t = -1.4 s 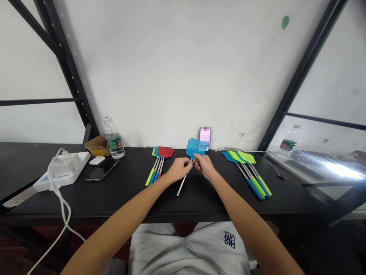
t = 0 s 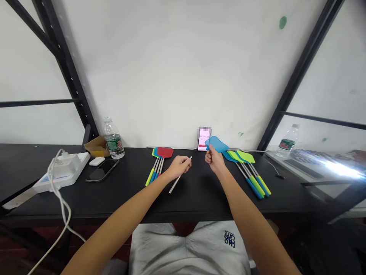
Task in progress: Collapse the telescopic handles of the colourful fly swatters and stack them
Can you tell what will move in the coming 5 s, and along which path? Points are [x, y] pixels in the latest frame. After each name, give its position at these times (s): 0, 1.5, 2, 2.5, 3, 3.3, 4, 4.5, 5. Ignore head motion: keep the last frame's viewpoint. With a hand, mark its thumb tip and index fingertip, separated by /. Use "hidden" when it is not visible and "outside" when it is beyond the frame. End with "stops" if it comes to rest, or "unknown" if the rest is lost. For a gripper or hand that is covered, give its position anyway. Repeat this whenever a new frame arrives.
blue mesh fly swatter head: [217, 144] [202, 155] [197, 158] stops
telescopic metal rod: [180, 175] [196, 172] stops
left hand: [192, 160]/[190, 167] [197, 173]/[193, 177] stops
right hand: [208, 145]/[208, 154] [208, 154]/[206, 160] [203, 159]/[204, 160] [204, 158]/[205, 161] [203, 160]/[205, 162] [202, 160]/[205, 162] [200, 161]/[206, 162] [201, 162]/[206, 167] [204, 162]/[206, 168]

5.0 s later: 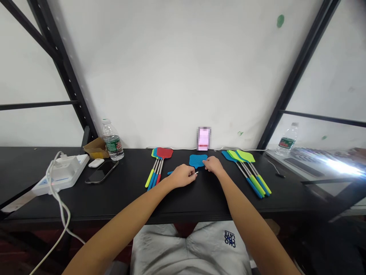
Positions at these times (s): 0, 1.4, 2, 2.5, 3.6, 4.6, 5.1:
telescopic metal rod: [196, 173] [192, 167] [195, 165] [197, 163] [199, 163] [197, 163] [197, 162]
left hand: [196, 175]/[191, 179] [192, 170]/[191, 173] [194, 170]/[190, 173] [194, 169]/[190, 174] [194, 169]/[190, 173] stops
right hand: [204, 162]/[206, 168] [191, 164]/[195, 170] [203, 153]/[204, 161] [207, 150]/[207, 159] [210, 152]/[209, 160] [205, 151]/[205, 159] [205, 150]/[206, 157]

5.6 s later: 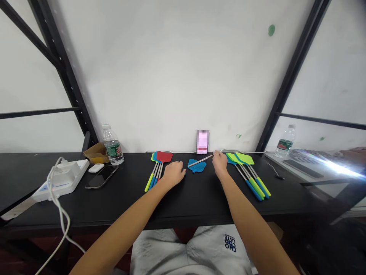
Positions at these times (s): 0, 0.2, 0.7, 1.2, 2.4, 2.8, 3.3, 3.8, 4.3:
telescopic metal rod: [200, 163] [201, 162] [201, 162] [200, 162] [200, 161] [198, 162] [198, 161] [191, 159] [193, 160]
left hand: [185, 170]/[182, 170] [185, 171]/[181, 169] [185, 173]/[183, 173] [187, 170]/[185, 172] [191, 170]/[190, 172] [192, 168]/[191, 172] [190, 168]/[189, 171] [187, 166]/[185, 170] [187, 168]/[185, 171]

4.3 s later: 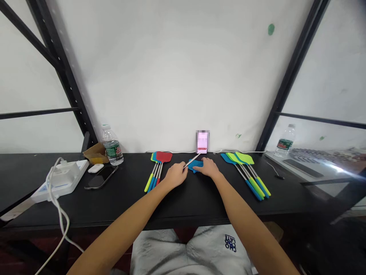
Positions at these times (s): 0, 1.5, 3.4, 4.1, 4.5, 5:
blue mesh fly swatter head: [196, 165] [210, 156] [215, 152] [213, 147] [212, 146] [211, 145]
right hand: [194, 167]/[202, 160] [219, 154]/[216, 154] [218, 147]/[219, 150] [203, 151]/[205, 155] stops

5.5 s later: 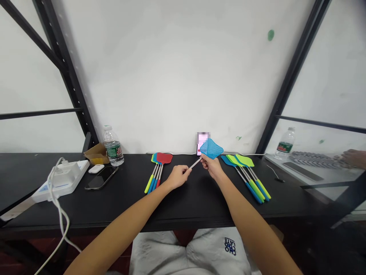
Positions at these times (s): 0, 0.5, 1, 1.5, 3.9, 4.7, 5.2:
blue handle grip: hidden hidden hidden [174, 189] [180, 180] [187, 174] hidden

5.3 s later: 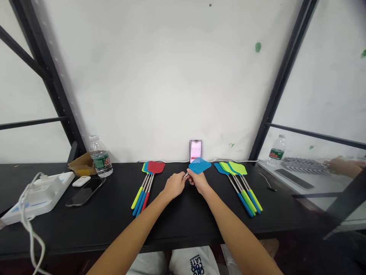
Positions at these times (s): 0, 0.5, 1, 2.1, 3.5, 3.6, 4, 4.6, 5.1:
blue mesh fly swatter head: [200, 166] [202, 165] [211, 165] [213, 161] [219, 160] [214, 161] [210, 162] [209, 163] [177, 153]
telescopic metal rod: [186, 176] [188, 175] [193, 176] [189, 175] [194, 172] [192, 173] [189, 174] [189, 176] [170, 169]
left hand: [186, 177]/[186, 181] [188, 177]/[186, 184] [188, 179]/[185, 186] [186, 178]/[183, 179] [182, 180]/[183, 183] [184, 180]/[184, 182] [185, 179]/[184, 183] [186, 180]/[185, 186] [170, 174]/[166, 183]
right hand: [188, 169]/[190, 174] [190, 168]/[193, 174] [198, 166]/[201, 172] [197, 165]/[197, 169] [207, 160]/[205, 166] [204, 162]/[201, 168] [196, 166]/[196, 171] [195, 168]/[194, 172] [210, 169]/[213, 170]

